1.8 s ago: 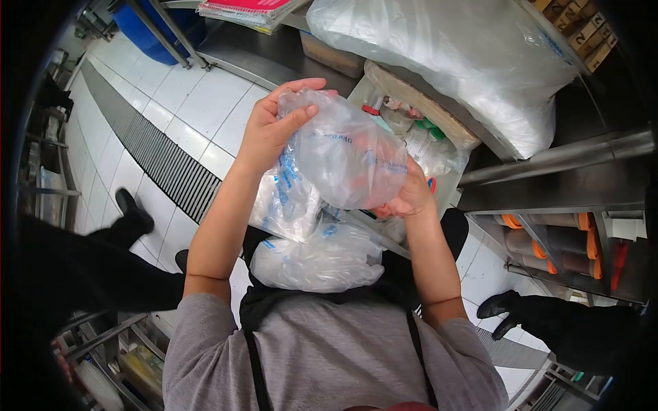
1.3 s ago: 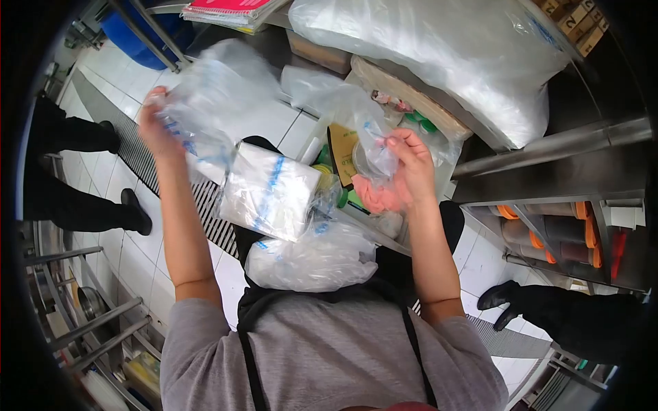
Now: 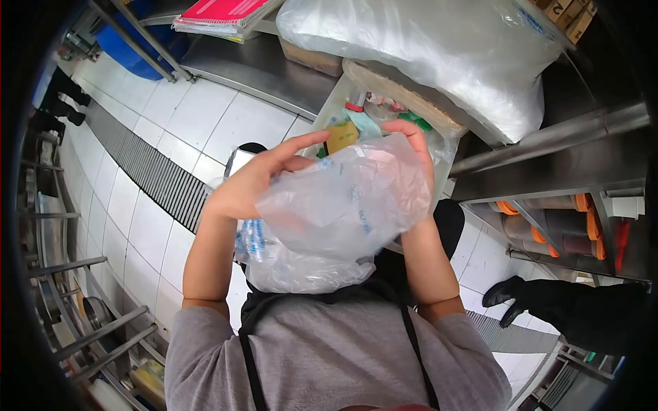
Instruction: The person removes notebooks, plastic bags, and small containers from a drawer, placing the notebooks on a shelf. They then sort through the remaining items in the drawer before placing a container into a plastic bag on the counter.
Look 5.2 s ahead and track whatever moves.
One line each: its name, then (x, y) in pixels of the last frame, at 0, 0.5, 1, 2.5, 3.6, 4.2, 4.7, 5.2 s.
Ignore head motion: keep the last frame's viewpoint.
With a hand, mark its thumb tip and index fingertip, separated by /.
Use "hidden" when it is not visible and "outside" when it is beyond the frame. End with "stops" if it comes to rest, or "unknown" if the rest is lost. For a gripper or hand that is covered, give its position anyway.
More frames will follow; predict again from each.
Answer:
crumpled clear wrapper with blue print: (250, 234) (237, 208) (168, 160) (184, 163) (245, 254) (237, 249) (208, 240) (182, 226)
flat translucent plastic bag: (344, 195) (344, 201) (380, 168) (365, 156) (314, 230) (272, 212) (286, 212) hidden
pack of folded plastic bags: (262, 204) (262, 204) (262, 204) (262, 204) (262, 204) (267, 198) (278, 195) (259, 200)
left hand: (307, 203)/(322, 135) (295, 170)/(301, 147) (288, 157)/(292, 88) (281, 113)/(277, 99) (292, 208)/(282, 217) (332, 241)/(323, 234) (243, 175)/(231, 183) (219, 167)/(210, 169)
right hand: (383, 150)/(386, 126) (389, 160)/(383, 152) (417, 129)/(413, 113) (400, 148)/(398, 127) (329, 228)/(316, 213) (253, 199)/(241, 182) (262, 213)/(259, 204) (365, 171)/(376, 132)

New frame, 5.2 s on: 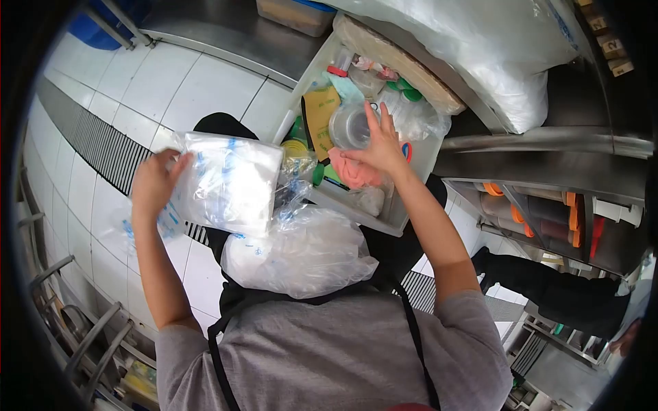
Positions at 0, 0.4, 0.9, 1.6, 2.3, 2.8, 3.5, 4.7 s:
crumpled clear wrapper with blue print: (144, 224) (258, 94) (267, 78) (260, 73) (265, 74) (266, 73) (265, 75) (364, 146)
mint green cloth: (347, 89) (347, 89) (357, 97) (370, 108) (376, 188) stops
stack of round metal pans: hidden hidden hidden hidden hidden hidden (354, 77) (391, 126)
thin yellowish clear plastic bag: hidden hidden hidden hidden hidden hidden (333, 60) (389, 131)
left hand: (182, 145)/(170, 149) (268, 10)/(279, 22) (241, 35)/(252, 36) (221, 42)/(231, 38) (228, 39)/(237, 36) (230, 38)/(239, 35) (231, 38)/(238, 33) (371, 65)/(366, 74)
right hand: (351, 144)/(367, 102) (355, 104)/(360, 91) (340, 87)/(349, 59) (382, 105)/(384, 100) (349, 42)/(346, 38) (354, 98)/(349, 70) (372, 87)/(361, 60) (424, 138)/(430, 113)

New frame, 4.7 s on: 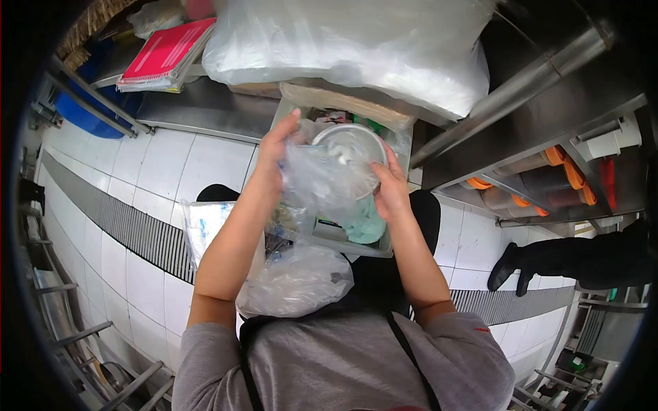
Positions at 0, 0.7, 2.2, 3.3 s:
crumpled clear wrapper with blue print: (314, 185) (301, 211) (278, 204) (213, 208)
stack of round metal pans: (349, 159) (322, 163) (339, 162) (349, 132)
thin yellowish clear plastic bag: (344, 164) (314, 154) (334, 165) (233, 147)
left hand: (297, 118)/(297, 126) (318, 151)/(304, 157) (323, 154)/(322, 155) (202, 134)/(208, 110)
right hand: (369, 160)/(373, 136) (326, 180)/(326, 136) (359, 162)/(362, 153) (369, 118)/(373, 105)

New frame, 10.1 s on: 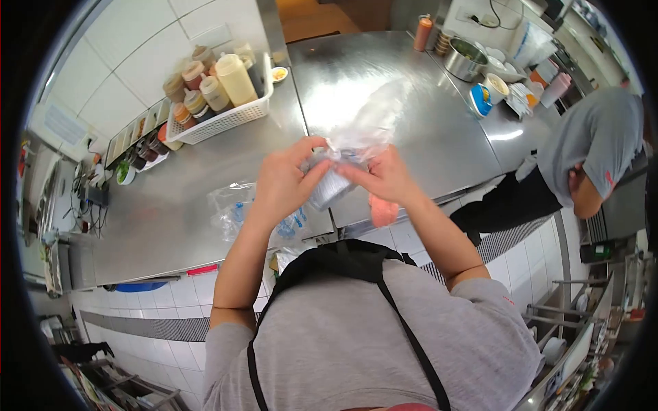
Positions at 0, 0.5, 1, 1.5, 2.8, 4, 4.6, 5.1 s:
crumpled clear wrapper with blue print: (242, 211) (252, 236) (263, 262) (236, 271) (205, 281) (234, 257) (274, 269) (283, 277)
stack of round metal pans: (334, 180) (348, 225) (337, 234) hidden (309, 225) (303, 190) (312, 224) (314, 239)
thin knotted plastic bag with blue print: (355, 144) (364, 193) (351, 193) (329, 225) (327, 253) (307, 204) (313, 222) (312, 236)
thin yellowish clear plastic bag: hidden (286, 190) (293, 216) (268, 230) (235, 221) hidden hidden hidden
left hand: (325, 159)/(322, 144) (335, 211)/(338, 204) (335, 241)/(334, 235) (326, 264)/(318, 257) (303, 267)/(283, 272) (285, 208)/(274, 187) (282, 214)/(283, 205) (282, 214)/(292, 209)
right hand: (350, 161)/(345, 142) (357, 232)/(353, 204) (337, 232)/(339, 215) (338, 249)/(336, 228) (351, 236)/(360, 225) (318, 221)/(320, 209) (336, 243)/(335, 235) (338, 255)/(335, 246)

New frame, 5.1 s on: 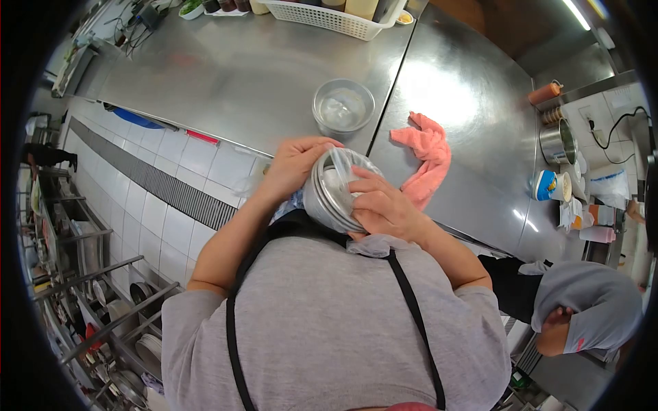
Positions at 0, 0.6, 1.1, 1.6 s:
crumpled clear wrapper with blue print: (283, 203) (278, 206) (248, 171) (225, 180)
stack of round metal pans: (342, 190) (327, 180) (330, 142) (388, 94)
thin knotted plastic bag with blue print: (342, 185) (318, 184) (309, 106) (226, 119)
thin yellowish clear plastic bag: hidden hidden (280, 101) (241, 113)
left hand: (328, 141)/(340, 144) (312, 142)/(324, 141) (292, 110)/(303, 108) (174, 139)/(184, 126)
right hand: (354, 223)/(359, 213) (343, 205)/(356, 208) (319, 172)/(330, 136) (390, 106)/(384, 93)

